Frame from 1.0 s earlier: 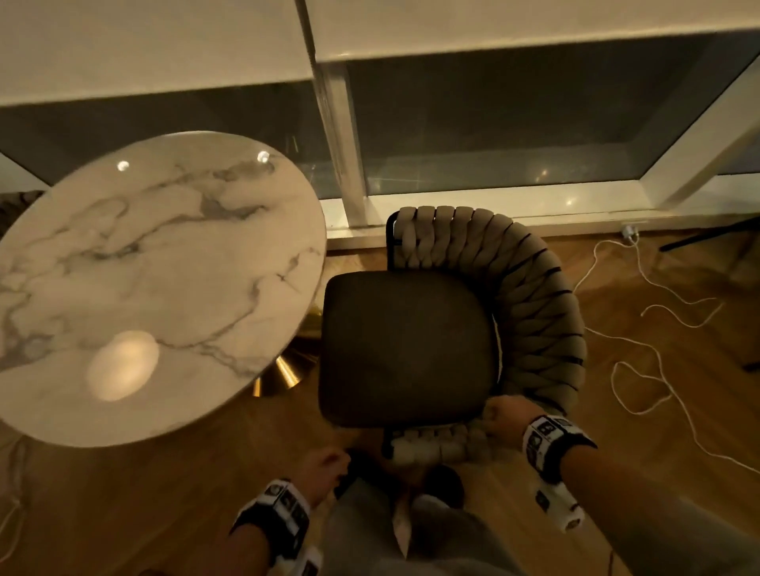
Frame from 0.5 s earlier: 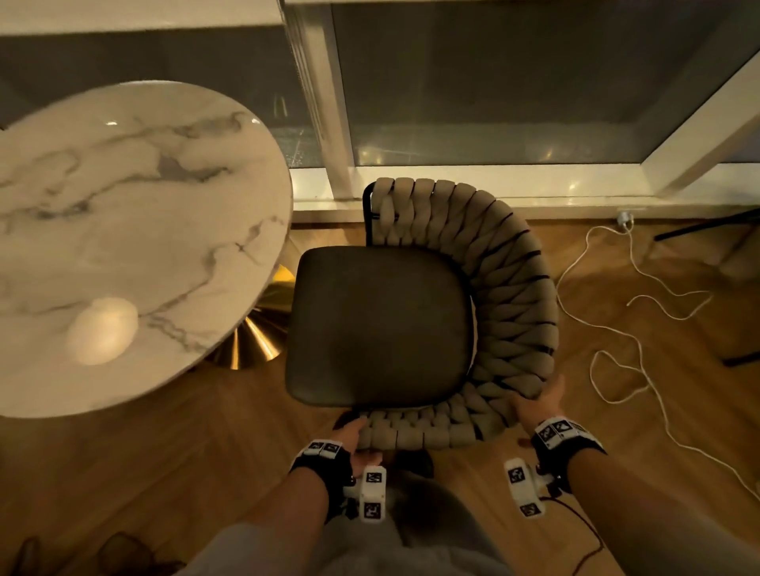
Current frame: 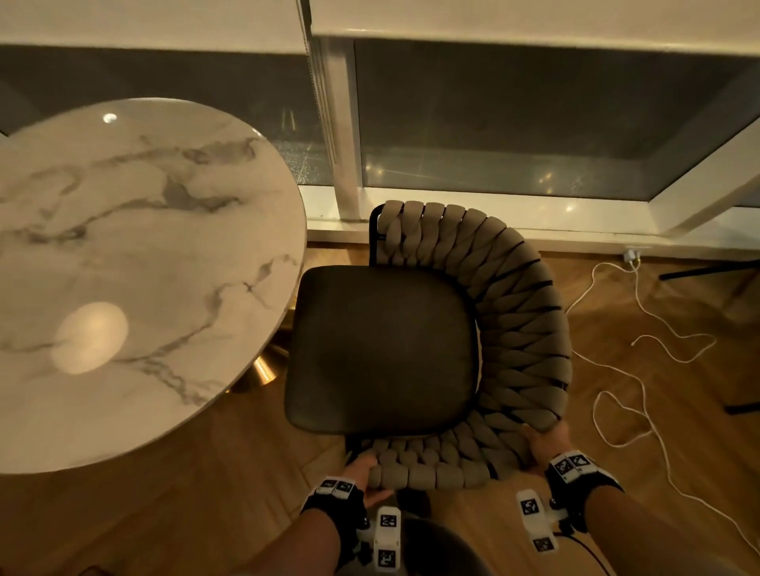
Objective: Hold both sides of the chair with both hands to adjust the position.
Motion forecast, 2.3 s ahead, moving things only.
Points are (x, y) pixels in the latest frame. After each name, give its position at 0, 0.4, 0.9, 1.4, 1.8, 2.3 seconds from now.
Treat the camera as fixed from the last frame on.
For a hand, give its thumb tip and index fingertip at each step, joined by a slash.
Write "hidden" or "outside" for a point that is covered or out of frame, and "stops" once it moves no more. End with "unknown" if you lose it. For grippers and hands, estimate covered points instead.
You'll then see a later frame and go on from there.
woven-back chair with dark seat: (429, 344) (404, 280) (390, 273) (381, 268) (375, 263) (375, 267)
left hand: (379, 464)/(376, 468) (345, 379)/(350, 382) (332, 373)/(337, 379) (328, 372)/(328, 378) (324, 367)/(323, 372) (324, 371)/(324, 378)
right hand: (522, 429)/(541, 426) (479, 358)/(508, 347) (463, 349)/(491, 334) (455, 340)/(476, 324) (453, 331)/(479, 314) (449, 337)/(478, 321)

